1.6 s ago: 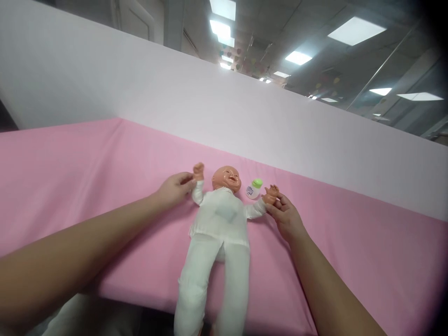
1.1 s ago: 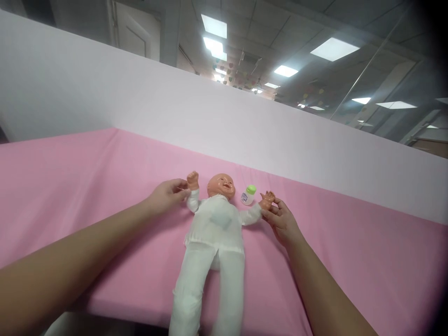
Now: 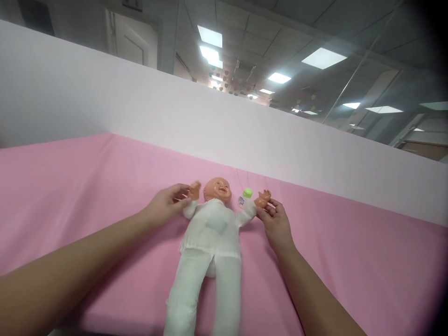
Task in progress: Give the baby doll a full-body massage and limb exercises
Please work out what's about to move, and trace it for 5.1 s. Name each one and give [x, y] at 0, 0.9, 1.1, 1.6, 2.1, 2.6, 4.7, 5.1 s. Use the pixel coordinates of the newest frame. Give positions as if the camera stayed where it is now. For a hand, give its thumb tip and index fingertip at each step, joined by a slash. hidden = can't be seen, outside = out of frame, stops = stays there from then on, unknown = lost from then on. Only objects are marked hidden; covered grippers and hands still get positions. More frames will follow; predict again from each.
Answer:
left hand: [192, 200]/[193, 192] [168, 191]/[166, 185] [175, 206]/[184, 199] [186, 287]/[214, 267] [195, 223]/[208, 212] [187, 284]/[214, 270] [191, 274]/[215, 269] [193, 224]/[202, 224]
right hand: [257, 207]/[263, 198] [259, 211]/[266, 206] [258, 211]/[266, 204] [261, 205]/[268, 201] [233, 218]/[229, 206] [260, 211]/[260, 214] [262, 206]/[264, 209] [234, 218]/[231, 200]

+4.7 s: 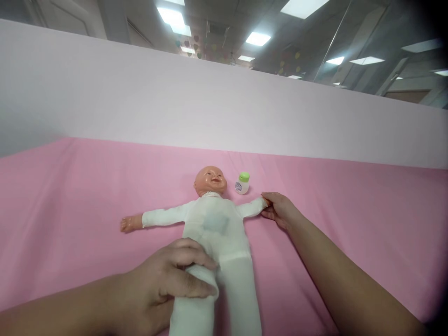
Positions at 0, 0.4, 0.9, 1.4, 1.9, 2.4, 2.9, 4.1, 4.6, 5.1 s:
baby doll with white cloth body: [215, 231] [217, 232] [214, 231] [217, 232] [214, 230] [216, 231] [215, 230] [215, 230] [207, 229] [195, 227]
left hand: [194, 305]/[223, 296] [188, 232]/[199, 230] [198, 302]/[226, 292] [190, 233]/[197, 236] [197, 306]/[224, 287] [192, 233]/[201, 233] [199, 299]/[223, 276] [188, 303]/[218, 290] [186, 226]/[186, 224] [180, 206]/[169, 192]
right hand: [263, 190]/[265, 193] [235, 214]/[228, 194] [261, 188]/[261, 184] [235, 209]/[230, 199] [261, 190]/[260, 186] [233, 216]/[225, 195] [255, 191]/[256, 185] [258, 201]/[265, 192] [228, 225]/[224, 222] [231, 278]/[209, 242]

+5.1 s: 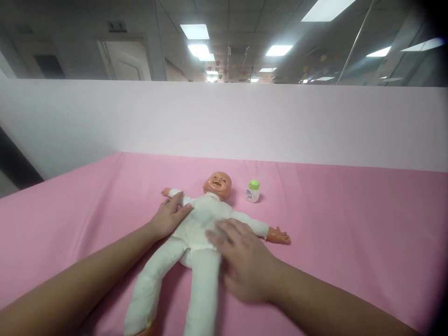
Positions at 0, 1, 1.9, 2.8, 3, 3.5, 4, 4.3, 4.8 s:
left hand: [191, 205]/[184, 193] [190, 218]/[202, 213] [184, 203]/[180, 184] [178, 193]/[175, 184] [175, 192]/[172, 183] [199, 236]/[210, 213] [176, 194]/[171, 185] [183, 202]/[178, 183] [197, 223]/[204, 203]
right hand: [228, 274]/[208, 236] [229, 236]/[221, 212] outside/[189, 321] outside/[190, 318] outside [218, 243]/[214, 219] outside [196, 332]/[189, 309] [218, 249]/[212, 225]

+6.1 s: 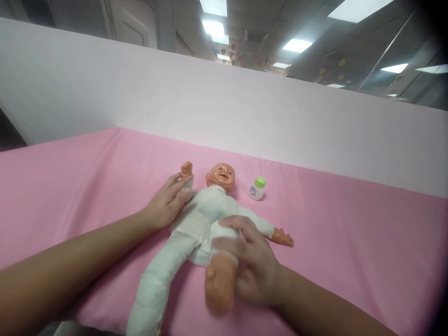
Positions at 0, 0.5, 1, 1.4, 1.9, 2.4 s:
left hand: [187, 191]/[193, 178] [181, 184]/[182, 170] [201, 225]/[214, 206] [176, 184]/[172, 176] [200, 227]/[214, 204] [179, 182]/[180, 174]
right hand: [219, 274]/[216, 246] outside/[198, 307] [234, 226]/[231, 205] outside/[188, 327] [232, 231]/[230, 208] outside/[193, 327]

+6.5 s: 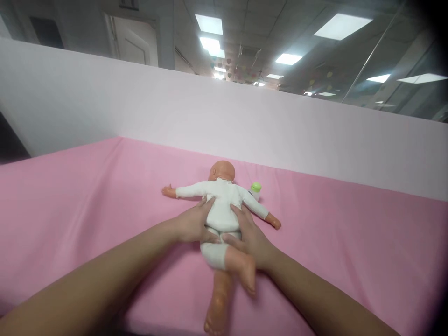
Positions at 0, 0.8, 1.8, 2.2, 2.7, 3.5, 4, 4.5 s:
baby doll with white cloth body: [223, 207] [221, 205] [217, 221] [217, 221] [218, 226] [217, 238] stops
left hand: [219, 243]/[216, 195] [213, 227]/[209, 196] [215, 235]/[214, 237] [214, 230]/[220, 224] [213, 220]/[219, 217] [218, 230]/[224, 225] [218, 231]/[225, 218] [216, 232]/[225, 210]
right hand: [222, 237]/[231, 205] [230, 237]/[235, 204] [222, 253]/[217, 237] [221, 247]/[216, 221] [228, 238]/[225, 215] [224, 239]/[219, 221] [224, 237]/[221, 217] [222, 237]/[224, 210]

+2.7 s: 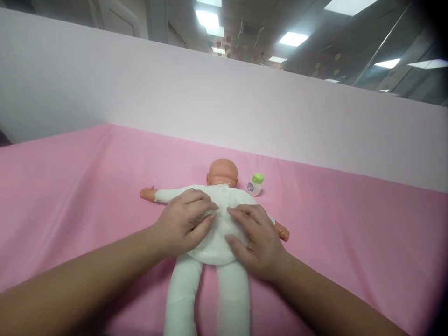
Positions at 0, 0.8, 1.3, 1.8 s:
baby doll with white cloth body: [218, 224] [218, 235] stops
left hand: [213, 218]/[220, 214] [219, 226]/[225, 221] [218, 228]/[226, 213] [217, 228]/[225, 205]

